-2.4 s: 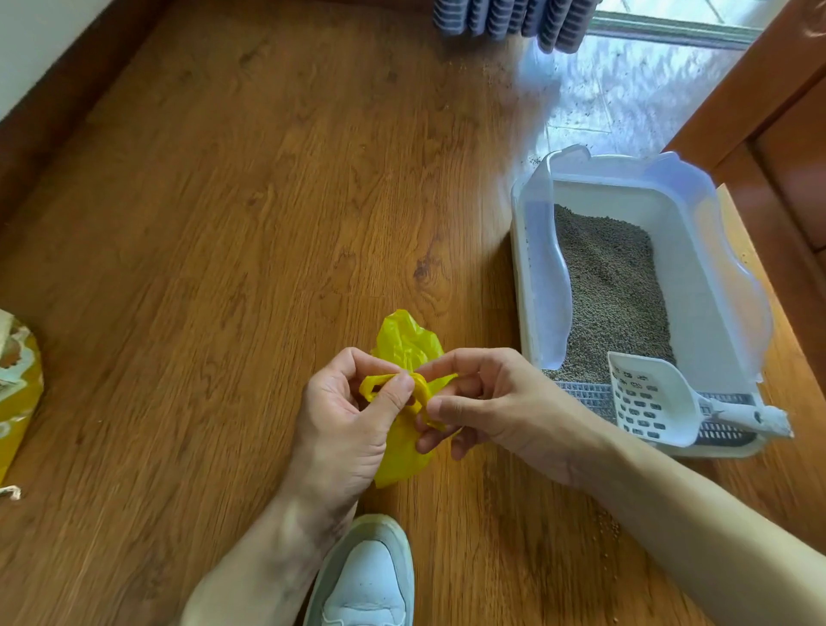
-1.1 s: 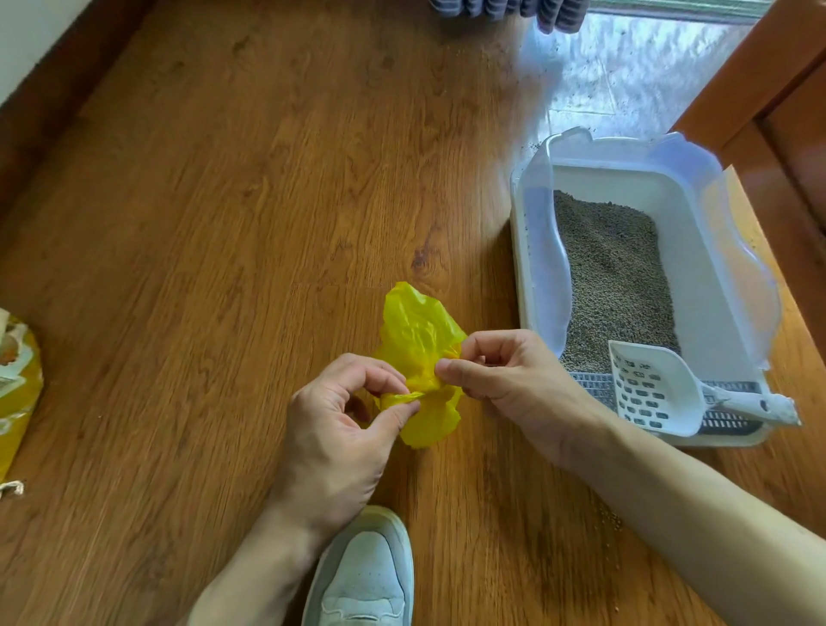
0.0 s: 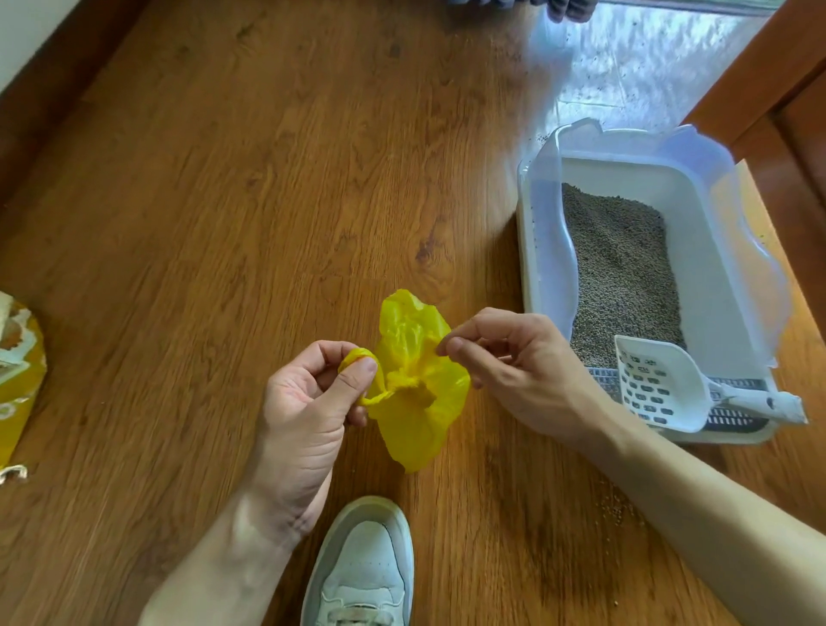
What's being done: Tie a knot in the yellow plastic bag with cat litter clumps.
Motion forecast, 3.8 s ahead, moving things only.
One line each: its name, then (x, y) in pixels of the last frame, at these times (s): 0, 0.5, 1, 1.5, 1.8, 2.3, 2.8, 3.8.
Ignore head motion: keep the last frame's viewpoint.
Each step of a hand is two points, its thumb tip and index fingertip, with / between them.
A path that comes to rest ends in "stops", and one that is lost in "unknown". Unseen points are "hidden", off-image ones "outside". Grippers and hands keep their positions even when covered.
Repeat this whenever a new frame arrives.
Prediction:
yellow plastic bag: (416, 381) (413, 387) (417, 384) (418, 399) (419, 399) (423, 384) (416, 364) (450, 431)
left hand: (373, 362)/(369, 359) (402, 370)/(386, 368) (443, 407)/(438, 406) (422, 389)/(413, 385) (423, 388)/(413, 385) (402, 367)/(389, 368) (375, 356)/(387, 339) (451, 380)/(440, 334)
right hand: (444, 345)/(443, 355) (426, 363)/(432, 340) (428, 367)/(438, 366) (440, 387)/(428, 369) (444, 369)/(432, 369) (446, 343)/(431, 334) (445, 337)/(430, 312) (430, 344)/(413, 308)

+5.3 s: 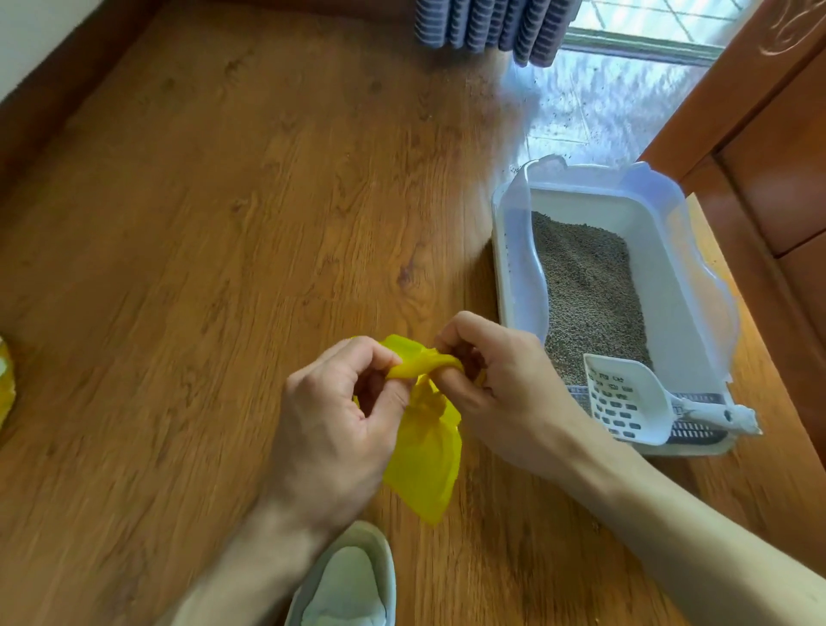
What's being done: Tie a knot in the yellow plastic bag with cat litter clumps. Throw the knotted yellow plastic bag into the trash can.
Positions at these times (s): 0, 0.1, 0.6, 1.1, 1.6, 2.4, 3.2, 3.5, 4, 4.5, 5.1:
yellow plastic bag: (422, 432) (425, 429) (412, 377) (430, 393) (433, 396) (681, 158) hidden hidden hidden hidden hidden
left hand: (415, 366)/(412, 378) (417, 372)/(416, 384) (422, 366)/(417, 380) (419, 393)/(419, 361) (415, 374)/(408, 373) (715, 90)/(729, 36) unknown
right hand: (439, 367)/(438, 363) (438, 371)/(438, 365) (430, 372)/(433, 371) (450, 359)/(446, 358) (453, 390)/(434, 341) (678, 97)/(686, 29) unknown

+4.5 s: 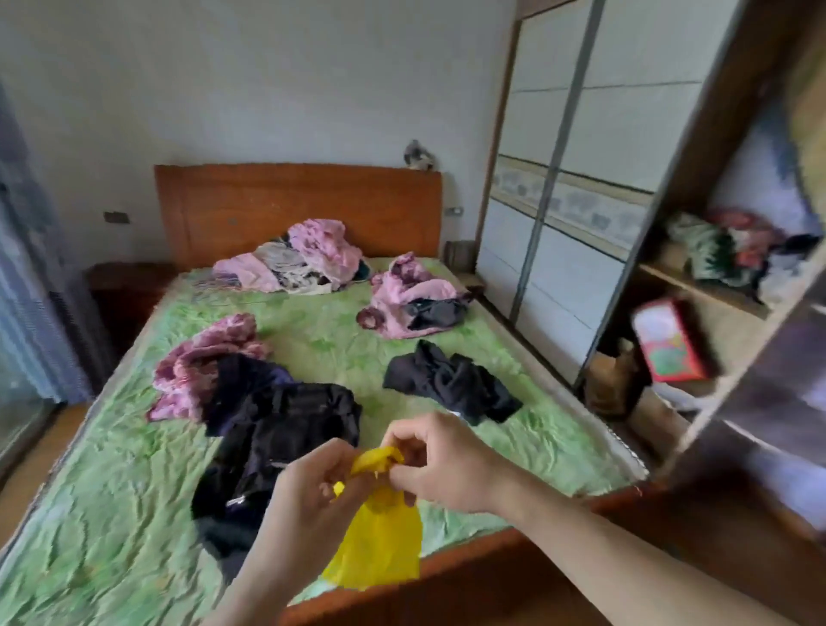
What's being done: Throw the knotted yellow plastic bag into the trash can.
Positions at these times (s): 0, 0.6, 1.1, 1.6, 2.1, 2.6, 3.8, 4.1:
yellow plastic bag: (377, 527) outside outside outside hidden hidden outside outside
left hand: (376, 473)/(371, 487) outside outside unknown
right hand: (389, 472)/(392, 476) outside outside unknown

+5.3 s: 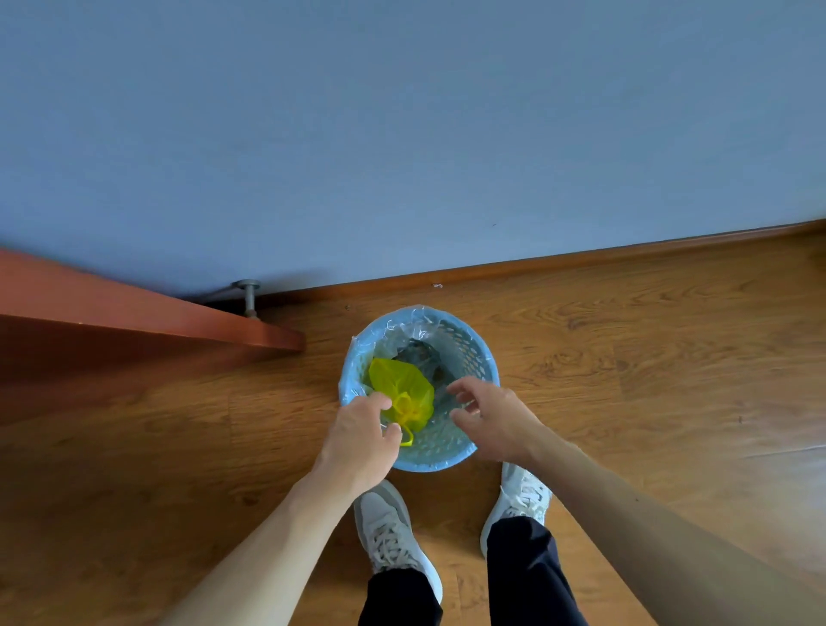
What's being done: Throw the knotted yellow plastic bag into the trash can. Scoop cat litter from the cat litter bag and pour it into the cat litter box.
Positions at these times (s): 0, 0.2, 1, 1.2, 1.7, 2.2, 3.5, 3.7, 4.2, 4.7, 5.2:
right hand: (452, 409)/(448, 386) (507, 393)/(501, 356) unknown

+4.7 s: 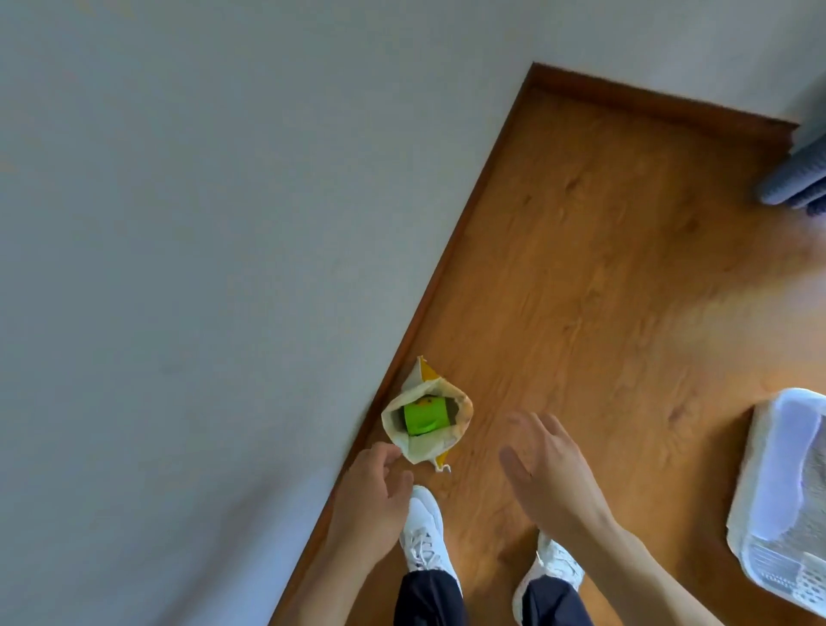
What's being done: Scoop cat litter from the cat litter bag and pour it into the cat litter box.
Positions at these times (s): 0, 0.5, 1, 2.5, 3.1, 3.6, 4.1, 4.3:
cat litter bag: (427, 417) (427, 417) (428, 420) (719, 452) (714, 455) (707, 452) (701, 451) (701, 451)
green plastic cup: (426, 414) (426, 414) (426, 414) (426, 414) (426, 414) (671, 424) (681, 430) (683, 424)
left hand: (409, 465)/(405, 447) (405, 440)/(404, 428) (392, 427)/(399, 426) (712, 423)/(726, 433) (701, 425)/(707, 435) stops
right hand: (504, 438)/(504, 409) (467, 429)/(476, 409) (474, 411)/(472, 411) (789, 494)/(793, 499) (779, 483)/(790, 481) (709, 452)/(716, 449) (718, 451)/(721, 461) (707, 445)/(709, 459)

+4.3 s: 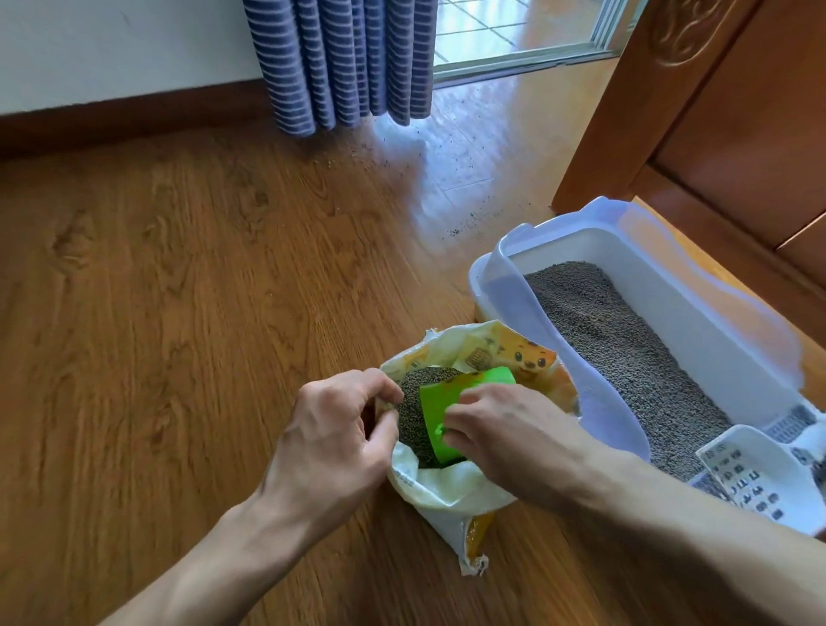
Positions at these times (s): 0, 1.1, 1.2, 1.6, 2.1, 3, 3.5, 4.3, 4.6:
cat litter bag: (458, 441) (467, 451) (467, 451) (474, 447) (471, 444) (485, 435) (486, 431) (482, 443) (462, 448)
green plastic cup: (457, 408) (483, 384) (502, 374) (519, 365) (496, 385) (625, 319) (668, 304) (536, 323) (457, 417)
left hand: (393, 411)/(404, 403) (396, 422)/(404, 412) (392, 422)/(401, 414) (396, 422)/(409, 417) (403, 416)/(410, 398) (432, 410)/(436, 376) (437, 406)/(435, 387) (422, 412)/(423, 390) (404, 415)/(404, 378)
right hand: (441, 426)/(469, 446) (539, 397)/(554, 442) (568, 383)/(573, 443) (598, 387)/(609, 443) (579, 399)/(587, 449) (655, 316)/(654, 341) (644, 328)/(660, 347) (614, 316)/(656, 360) (478, 417)/(515, 434)

